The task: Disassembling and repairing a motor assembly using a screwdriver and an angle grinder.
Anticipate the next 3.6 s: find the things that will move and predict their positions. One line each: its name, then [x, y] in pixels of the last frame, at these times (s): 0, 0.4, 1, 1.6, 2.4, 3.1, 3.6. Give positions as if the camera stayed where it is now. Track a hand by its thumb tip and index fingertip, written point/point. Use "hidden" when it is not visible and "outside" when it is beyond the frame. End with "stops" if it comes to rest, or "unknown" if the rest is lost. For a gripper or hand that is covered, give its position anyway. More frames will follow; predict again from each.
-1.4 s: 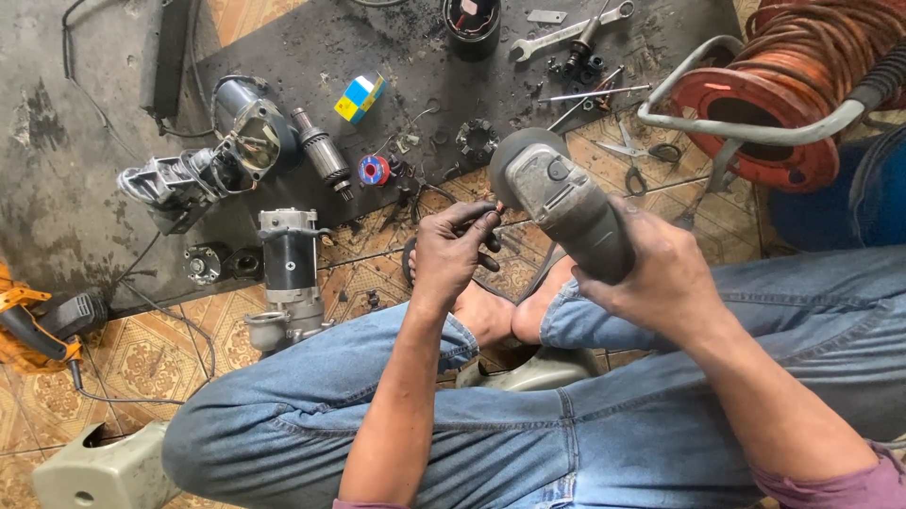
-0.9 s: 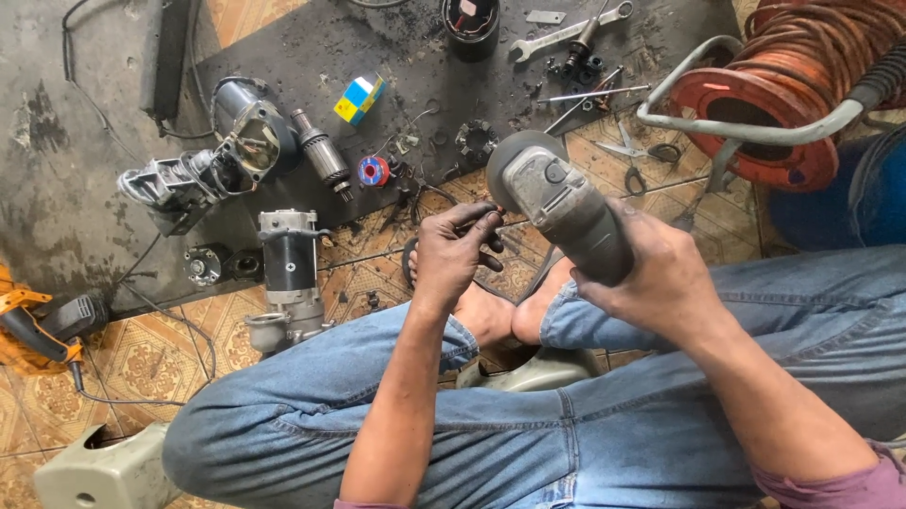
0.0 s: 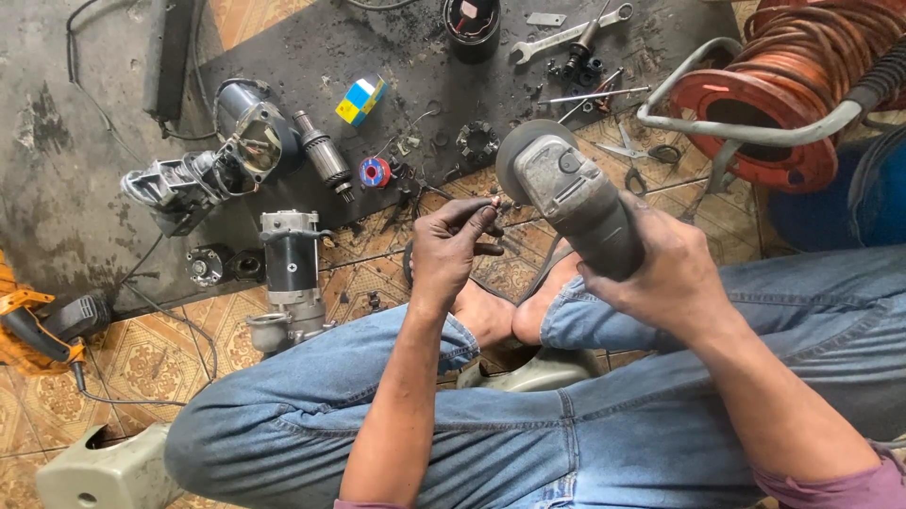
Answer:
grey angle grinder: [573, 197] [569, 201] [569, 202] [571, 202] [672, 161] [750, 164] [779, 174]
small copper-coloured carbon brush: [495, 202] [497, 205] [497, 205] [496, 204] [526, 278] [735, 342] [746, 362]
left hand: [491, 210]/[491, 200] [490, 211]/[492, 201] [493, 210]/[493, 200] [491, 210]/[492, 200] [529, 264]/[535, 254] [730, 330]/[743, 305] [739, 376]/[753, 334]
right hand: [581, 272]/[613, 199] [578, 278]/[607, 202] [580, 278]/[607, 203] [578, 279]/[605, 201] [654, 226]/[676, 163] [725, 206]/[730, 178] [756, 224]/[763, 183]

